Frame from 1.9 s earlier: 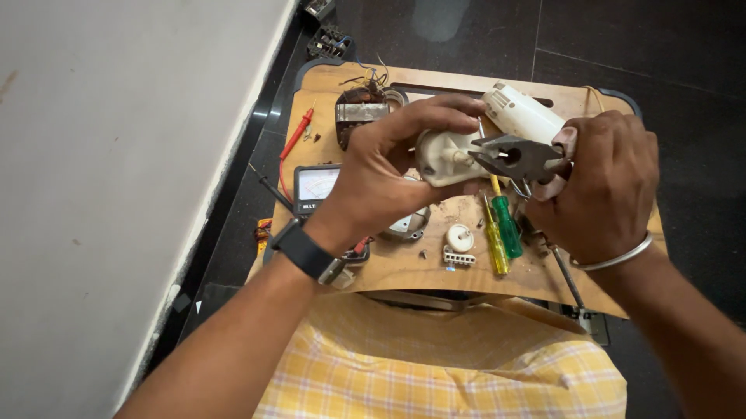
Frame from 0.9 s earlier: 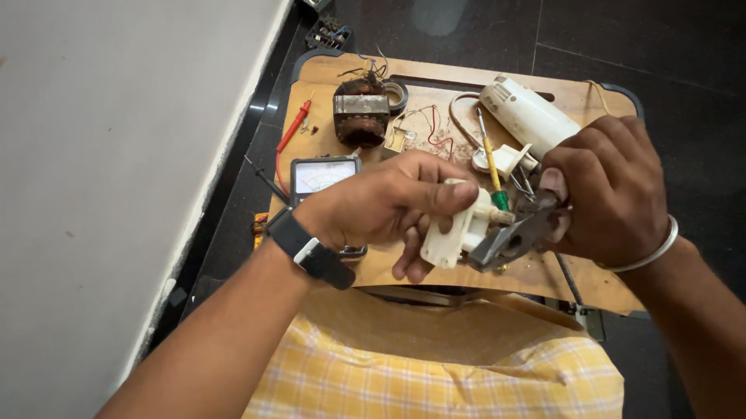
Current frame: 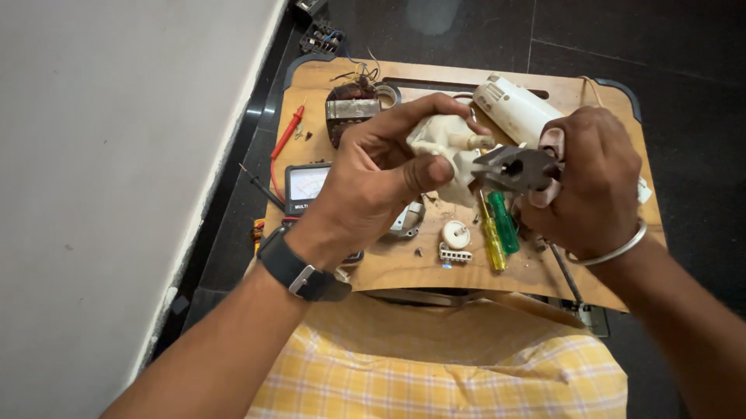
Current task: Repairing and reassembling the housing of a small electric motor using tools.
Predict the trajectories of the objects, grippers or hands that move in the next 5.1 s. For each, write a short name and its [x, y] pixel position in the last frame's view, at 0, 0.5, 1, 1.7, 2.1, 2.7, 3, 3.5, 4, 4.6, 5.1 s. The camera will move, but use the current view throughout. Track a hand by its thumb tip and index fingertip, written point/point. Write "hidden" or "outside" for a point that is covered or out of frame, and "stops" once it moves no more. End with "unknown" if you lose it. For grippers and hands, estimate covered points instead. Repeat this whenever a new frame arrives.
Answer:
white plastic gearbox housing: [448, 147] [446, 130] [450, 126] [442, 127] [440, 130] [464, 159] [468, 164] [465, 166] [445, 136] [440, 126] [452, 135]
pink-handled pliers: [539, 169] [501, 171] [497, 210] [490, 187] [472, 199] [453, 225] stops
white plastic gear disc: [456, 234] [456, 234] [456, 234] [456, 234] [456, 234] [456, 234] [456, 234] [456, 234] [456, 234] [427, 239] [493, 145]
left hand: [443, 175]/[465, 124] [465, 173]/[445, 106] [460, 163]/[485, 138] [445, 144]/[425, 101] [438, 145]/[416, 113] [474, 210]/[462, 134] [479, 217]/[471, 138] [484, 209]/[470, 146] [470, 170]/[441, 121] [455, 147]/[433, 104] [466, 163]/[448, 116]
right hand: [536, 153]/[555, 149] [480, 183]/[486, 174] [473, 250]/[468, 236] [484, 204]/[511, 186] [472, 217]/[504, 186] [498, 163]/[501, 150] [506, 169]/[500, 149] [492, 168]/[500, 150] [442, 230]/[452, 221] [432, 253]/[439, 211] [506, 163]/[568, 111]

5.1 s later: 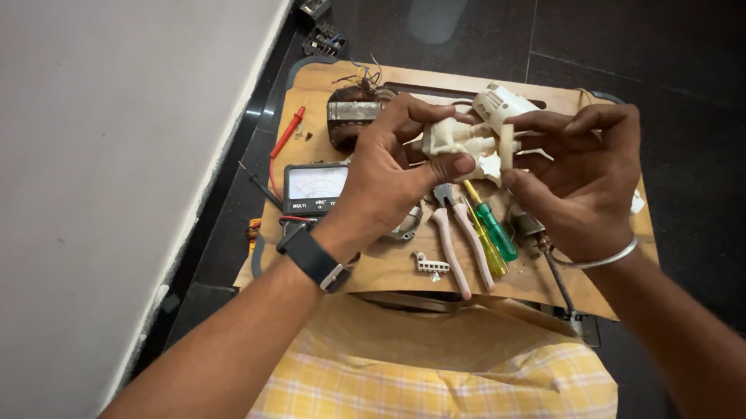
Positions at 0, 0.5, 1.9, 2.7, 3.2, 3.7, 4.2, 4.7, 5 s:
white plastic gearbox housing: [457, 139] [456, 145] [457, 145] [455, 153] [453, 157] [425, 159] [416, 169] [425, 166] [441, 141]
white plastic gear disc: [507, 147] [504, 147] [506, 156] [485, 161] [473, 165] [442, 175] [392, 166] [426, 169] [477, 141]
left hand: [470, 166]/[452, 119] [471, 172]/[459, 125] [474, 170]/[459, 122] [480, 187]/[463, 136] [478, 185]/[463, 138] [450, 148]/[452, 149] [405, 137]/[433, 149] [410, 125]/[440, 140] [462, 145]/[456, 130]
right hand: [509, 168]/[572, 119] [512, 167]/[576, 128] [526, 152]/[499, 135] [509, 159]/[494, 140] [495, 170]/[488, 152] [475, 197]/[480, 165] [431, 219]/[454, 169] [445, 209]/[464, 164] [504, 150]/[506, 128]

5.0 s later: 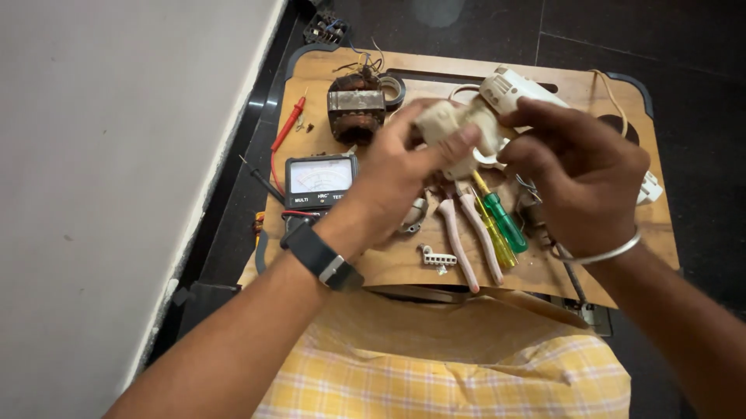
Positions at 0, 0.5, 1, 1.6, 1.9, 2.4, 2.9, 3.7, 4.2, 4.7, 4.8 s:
white plastic gearbox housing: [446, 130] [416, 95] [433, 111] [456, 146] [461, 150] stops
white plastic gear disc: [485, 132] [463, 90] [484, 104] [497, 139] stops
small metal screw: hidden hidden hidden [520, 142] [516, 142] [508, 143] [508, 141] [504, 143] hidden hidden hidden
left hand: [469, 135]/[462, 118] [438, 110]/[437, 73] [458, 144]/[456, 86] [476, 173]/[480, 123] [483, 183]/[486, 120] [480, 181]/[482, 124] [482, 180]/[486, 121] [466, 172]/[480, 127] stops
right hand: [513, 139]/[515, 116] [415, 263]/[427, 251] [425, 234]/[432, 227] [541, 142]/[542, 140] [519, 147]/[517, 142] [521, 143]/[521, 137] [520, 141]/[521, 136] [512, 149]/[515, 135] [499, 147]/[525, 138] [508, 152]/[514, 138] [510, 151]/[516, 137]

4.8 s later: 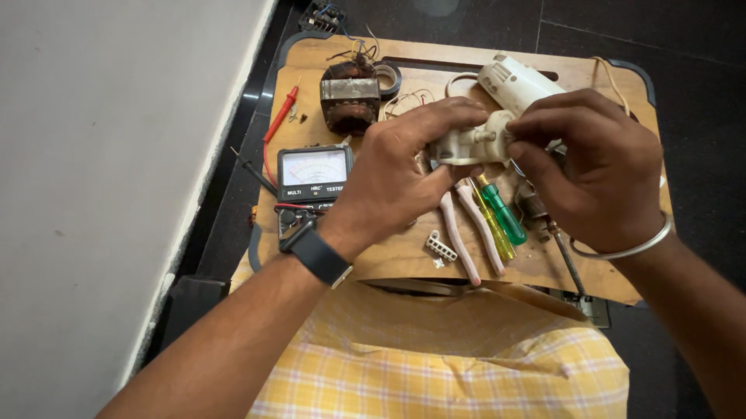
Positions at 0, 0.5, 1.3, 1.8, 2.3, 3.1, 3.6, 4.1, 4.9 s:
white plastic gearbox housing: [462, 145] [459, 147] [439, 116] [435, 116] [413, 105] [407, 106] [395, 105] [394, 104] [388, 100]
white plastic gear disc: [500, 134] [498, 134] [478, 104] [475, 105] [436, 93] [430, 94] [417, 99] [411, 106] [406, 98]
green-handled screwdriver: [488, 190] [488, 190] [486, 191] [498, 181] [617, 65] [628, 58] [596, 83] [566, 104] [564, 103]
small metal screw: hidden hidden [489, 101] [486, 101] [446, 93] [439, 94] [427, 98] [420, 107] [416, 98]
left hand: [465, 165]/[484, 117] [467, 166]/[484, 116] [461, 143]/[457, 90] [461, 144]/[457, 90] [402, 128]/[428, 57] [390, 130]/[424, 60] [374, 127]/[415, 70] [378, 135]/[414, 79] [369, 118]/[406, 68]
right hand: [511, 145]/[517, 130] [507, 138]/[521, 126] [499, 218]/[505, 212] [500, 203]/[524, 186] [702, 71]/[721, 51] [738, 74]/[722, 64] [671, 87]/[685, 65] [631, 100]/[623, 94] [597, 108]/[611, 91]

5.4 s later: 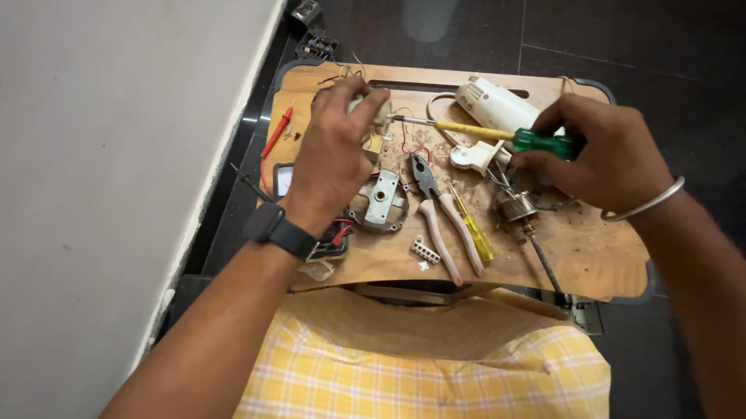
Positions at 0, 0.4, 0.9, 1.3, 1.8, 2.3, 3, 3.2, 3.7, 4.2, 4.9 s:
white plastic gearbox housing: [367, 114] [368, 116] [381, 127] [381, 133] [384, 136] [378, 132] [383, 137] [383, 137] [390, 141] [390, 140] [382, 139]
white plastic gear disc: [384, 115] [383, 118] [394, 130] [396, 129] [399, 130] [395, 124] [400, 128] [401, 127] [408, 136] [407, 144] [400, 134]
green-handled screwdriver: [516, 137] [514, 136] [517, 156] [513, 143] [531, 126] [548, 111] [535, 117] [541, 113] [550, 112] [528, 149] [535, 134]
small metal screw: [392, 118] [391, 119] [402, 132] hidden hidden hidden [407, 127] [409, 124] [416, 135] [412, 134] [408, 133]
left hand: [356, 131]/[385, 94] [355, 133]/[386, 99] [363, 147]/[397, 105] [361, 155]/[396, 104] [359, 154]/[393, 103] [360, 153]/[389, 98] [359, 156]/[396, 104] [363, 158]/[397, 105] [368, 160]/[408, 113] [366, 159]/[411, 123] [365, 155]/[404, 110]
right hand: [520, 162]/[538, 138] [519, 136]/[539, 140] [517, 176]/[527, 155] [522, 162]/[525, 136] [542, 141]/[541, 121] [551, 124]/[561, 97] [550, 122]/[553, 104] [550, 114]/[556, 97] [562, 104]/[569, 100] [537, 149]/[549, 156] [530, 143]/[544, 124]

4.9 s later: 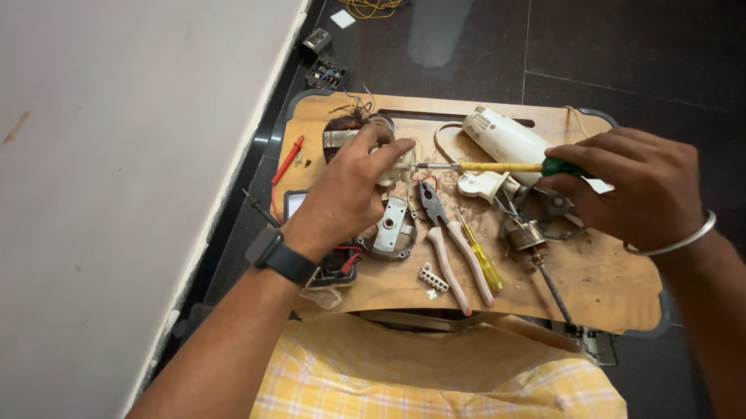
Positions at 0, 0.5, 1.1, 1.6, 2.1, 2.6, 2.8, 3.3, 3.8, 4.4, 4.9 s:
green-handled screwdriver: [544, 168] [545, 154] [542, 181] [571, 143] [559, 153] [551, 160] [548, 160] [551, 162] [538, 187] [541, 167] [544, 168]
left hand: [372, 186]/[411, 143] [394, 196]/[408, 152] [371, 185]/[412, 148] [384, 179]/[410, 133] [384, 179]/[414, 139] [375, 190]/[414, 147] [377, 180]/[414, 143] [373, 180]/[409, 140] [370, 183]/[407, 144] [395, 187]/[405, 146] [413, 190]/[403, 144]
right hand: [540, 176]/[553, 158] [553, 158]/[563, 156] [565, 192]/[553, 176] [615, 130]/[607, 140] [605, 135]/[601, 147] [588, 146]/[594, 151] [593, 148]/[580, 142] [573, 167]/[574, 152] [553, 183]/[552, 195] [551, 177]/[566, 162] [556, 182]/[569, 175]

